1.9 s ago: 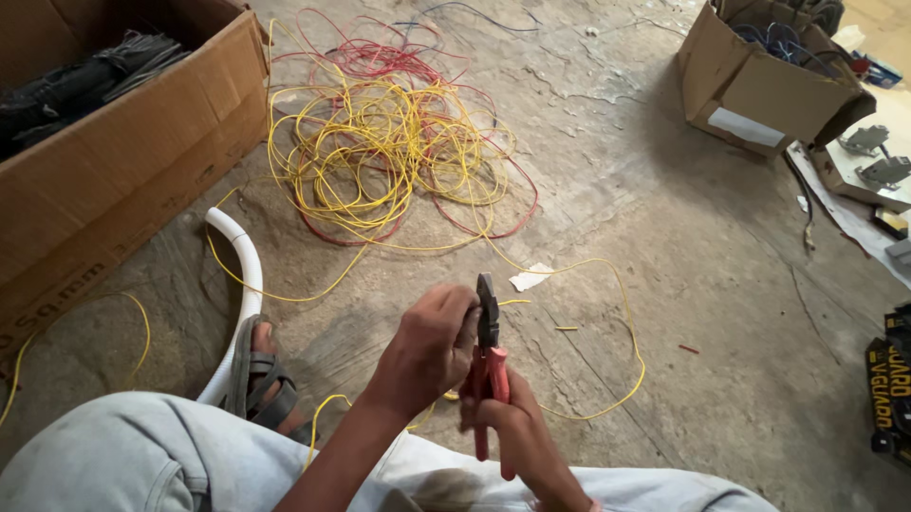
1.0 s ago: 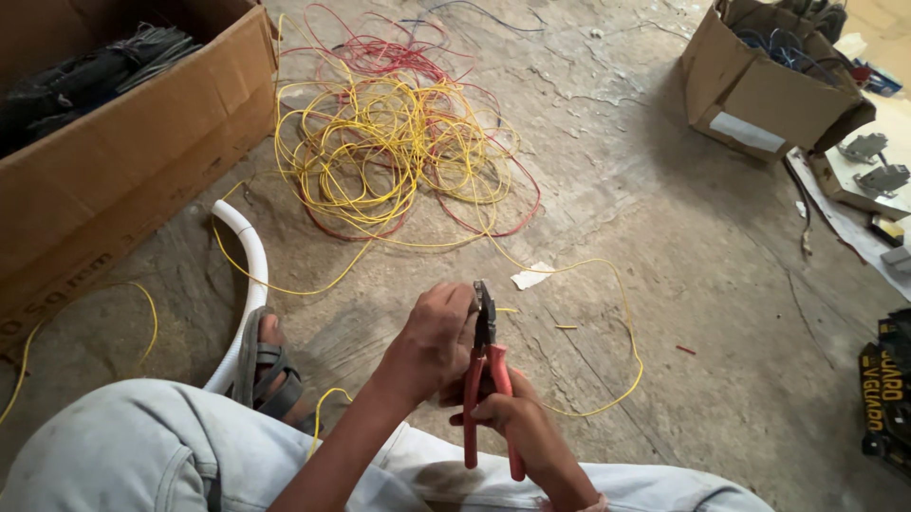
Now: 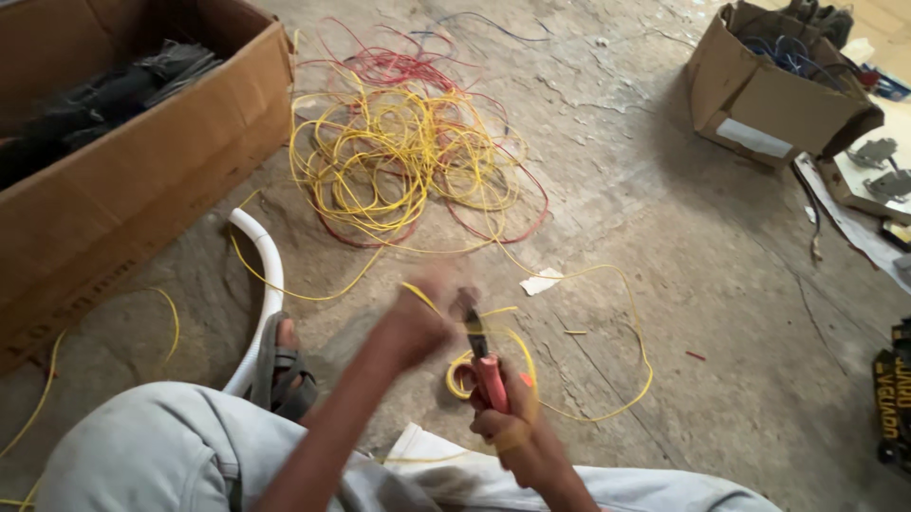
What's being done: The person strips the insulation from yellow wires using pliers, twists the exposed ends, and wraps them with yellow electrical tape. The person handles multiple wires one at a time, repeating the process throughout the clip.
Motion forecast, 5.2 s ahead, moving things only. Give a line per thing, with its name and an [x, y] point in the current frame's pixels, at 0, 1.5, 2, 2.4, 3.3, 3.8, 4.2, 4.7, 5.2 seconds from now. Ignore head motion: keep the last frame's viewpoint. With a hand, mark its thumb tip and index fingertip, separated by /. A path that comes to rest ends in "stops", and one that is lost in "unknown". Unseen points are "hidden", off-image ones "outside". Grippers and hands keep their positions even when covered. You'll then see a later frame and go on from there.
red-handled pliers: [485, 364] [527, 369] [515, 375] [522, 381] [547, 334] [530, 327] [536, 315] stops
yellow wire: [521, 348] [561, 393] [562, 399] [574, 403] [484, 337] [478, 345] [480, 341] [489, 344] [485, 358]
yellow wire: [635, 324] [635, 324] [635, 324] [635, 324] [635, 324] [635, 324] [636, 329] [618, 323] [615, 317]
left hand: [481, 295]/[471, 309] [539, 344]/[530, 341] [534, 336]/[482, 340] [534, 339]/[474, 336] [459, 299]/[444, 280] [455, 297]/[451, 289] [452, 294]/[452, 291] [481, 312]/[480, 309] [490, 310]/[496, 318]
right hand: [480, 420]/[472, 375] [560, 381]/[548, 362] [554, 373]/[523, 356] [563, 379]/[538, 361] [542, 341]/[548, 338] [532, 336]/[537, 314] [493, 349]/[496, 345] [520, 325]/[510, 323] [522, 319]/[518, 313]

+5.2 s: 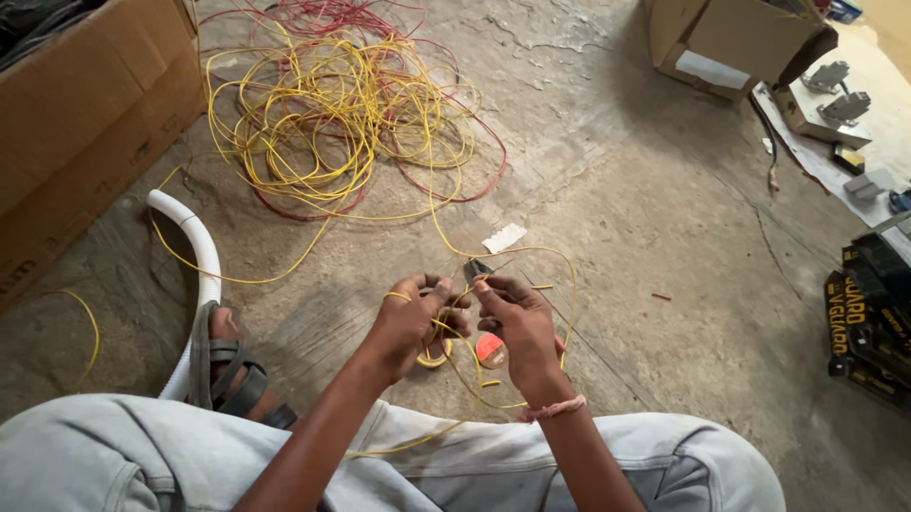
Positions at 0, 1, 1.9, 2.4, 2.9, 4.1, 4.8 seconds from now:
red-handled pliers: [480, 272] [492, 310] [450, 316] [451, 310] [469, 317] [460, 324] [452, 327]
yellow wire: [446, 330] [433, 319] [420, 299] [432, 310] [456, 318] [434, 301] [394, 287]
yellow wire: [572, 277] [537, 272] [406, 268] [497, 268] [523, 278] [512, 270] [505, 267]
left hand: [447, 280]/[455, 287] [433, 272]/[428, 273] [399, 256]/[385, 262] [435, 281]/[419, 278] [432, 276]/[427, 276] [412, 253]/[412, 250] [437, 281]/[431, 280]
right hand: [482, 286]/[477, 280] [488, 322]/[496, 341] [480, 355]/[474, 316] [476, 354]/[473, 312] [472, 349]/[458, 321] [461, 348]/[452, 328] [454, 351]/[447, 328]

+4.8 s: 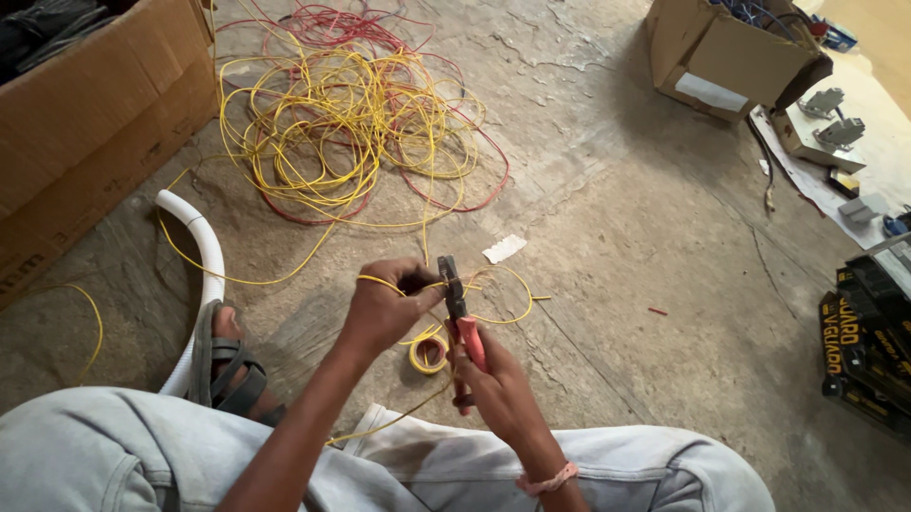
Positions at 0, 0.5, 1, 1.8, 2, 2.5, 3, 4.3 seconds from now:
red-handled pliers: [463, 326] [474, 314] [471, 321] [474, 326] [475, 326] [470, 327] [470, 330] [534, 315]
yellow wire: [399, 292] [450, 333] [450, 335] [416, 302] [420, 305] [418, 309] [416, 306] [346, 269]
yellow wire: [512, 273] [511, 275] [506, 286] [513, 287] [514, 289] [514, 289] [509, 290] [421, 305]
left hand: [441, 288]/[435, 286] [446, 283]/[443, 280] [447, 288]/[441, 284] [448, 293]/[441, 289] [447, 296]/[444, 288] [450, 297]/[442, 288] [448, 300]/[441, 292] [368, 280]/[335, 252]
right hand: [455, 356]/[449, 334] [470, 347]/[473, 312] [467, 349]/[472, 316] [469, 352]/[477, 360] [469, 353]/[479, 361] [465, 360]/[464, 361] [463, 364]/[464, 365] [521, 323]/[512, 333]

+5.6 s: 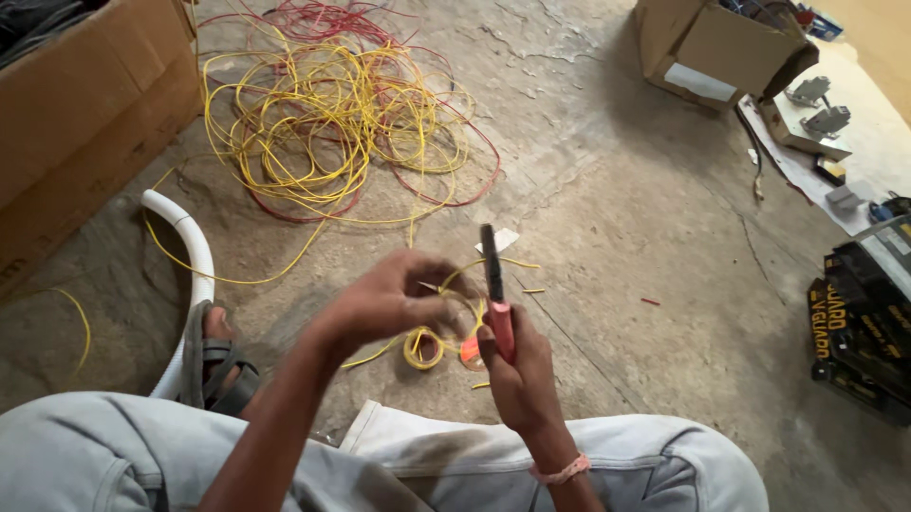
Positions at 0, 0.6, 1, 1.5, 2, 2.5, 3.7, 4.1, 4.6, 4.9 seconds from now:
red-handled pliers: [498, 306] [451, 315] [485, 311] [532, 364] [524, 343] [511, 348] hidden [561, 373] stops
yellow wire: [463, 267] [388, 212] [418, 249] [443, 272] [433, 276] [434, 272] [412, 226] [512, 263] [500, 263] [465, 336]
left hand: [452, 318]/[469, 300] [406, 207]/[387, 165] [481, 286]/[455, 290] [518, 349]/[488, 330] [502, 326]/[464, 328] [504, 308]/[463, 315] [453, 229]/[450, 224] [469, 274]/[453, 311] [445, 246]/[453, 259] [329, 287]/[331, 279]
right hand: [484, 328]/[487, 318] [447, 349]/[452, 334] [474, 350]/[470, 318] [524, 382]/[499, 337] [508, 361]/[508, 344] [494, 344]/[495, 329] [464, 314]/[472, 289] [553, 274]/[543, 284] [477, 309]/[459, 294] [515, 291]/[496, 299]

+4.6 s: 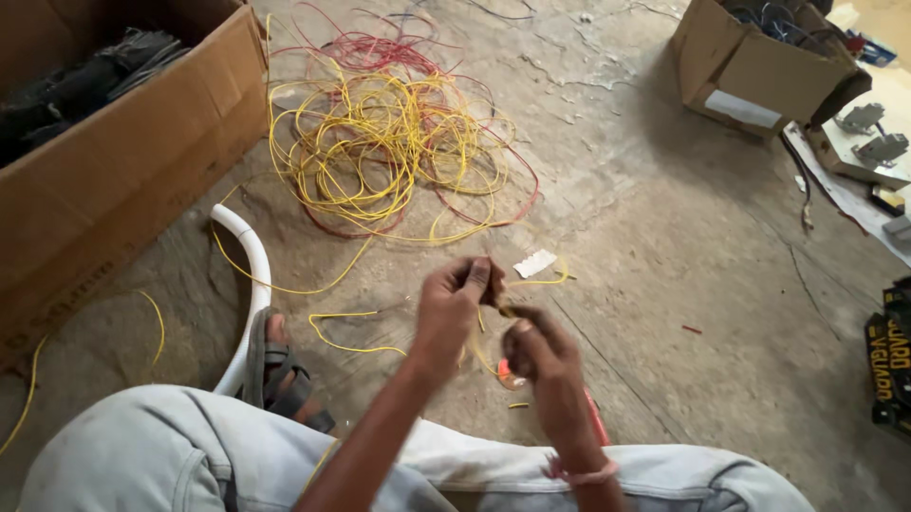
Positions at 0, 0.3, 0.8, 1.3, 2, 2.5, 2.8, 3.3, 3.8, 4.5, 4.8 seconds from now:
yellow wire: [367, 350] [419, 360] [429, 348] [426, 333] [463, 402] [462, 405] [456, 407] [451, 407] [447, 397] stops
yellow wire: [541, 282] [505, 352] [489, 357] [568, 360] [522, 251] [526, 261] [523, 267] [517, 273] stops
left hand: [490, 263]/[497, 276] [377, 300]/[378, 293] [397, 311]/[390, 310] [371, 274]/[368, 265] [502, 299]/[501, 302] [500, 315]/[510, 310] [499, 332]/[506, 325] [502, 328]/[505, 324] [508, 337]/[513, 329] stops
right hand: [520, 324]/[502, 310] [556, 309]/[537, 317] [532, 320]/[527, 318] [701, 314]/[687, 325] [549, 314]/[539, 306] [533, 329]/[525, 324] [522, 329]/[521, 329] [518, 331]/[513, 330] [529, 322]/[517, 347] [526, 324]/[513, 338] [527, 320]/[518, 330]

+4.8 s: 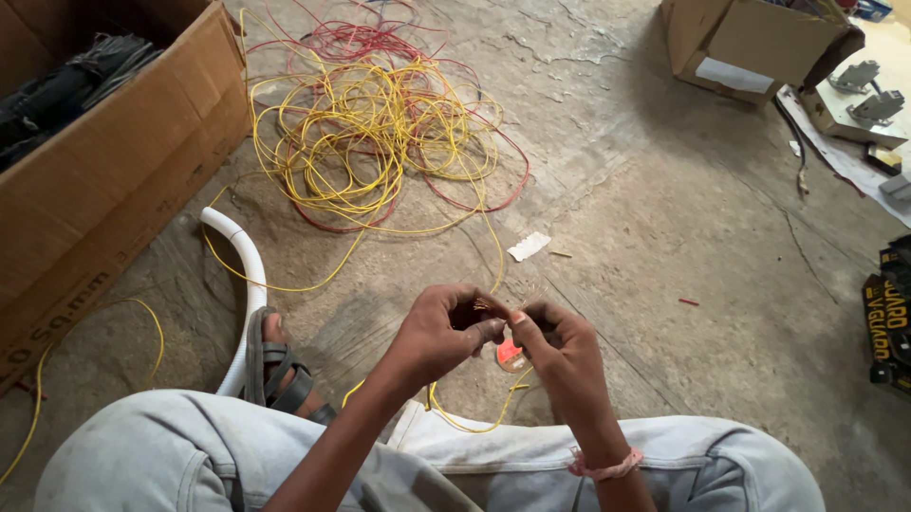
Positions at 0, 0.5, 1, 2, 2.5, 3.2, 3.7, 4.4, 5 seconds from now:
yellow wire: [434, 402] [370, 377] [366, 380] [438, 401] [359, 393] [437, 408] [440, 409] [440, 410] [449, 417]
left hand: [501, 329]/[506, 320] [494, 324]/[501, 318] [481, 316]/[484, 309] [463, 320]/[476, 309] [483, 331]/[497, 320] [471, 324]/[481, 313] [468, 323]/[474, 308] [466, 317]/[472, 304] [485, 327]/[492, 311]
right hand: [517, 314]/[509, 325] [520, 314]/[509, 333] [509, 317]/[512, 312] [503, 344]/[492, 325] [522, 316]/[518, 334] [516, 337]/[509, 320] [492, 344]/[501, 326] [506, 319]/[519, 321] [531, 333]/[515, 326]

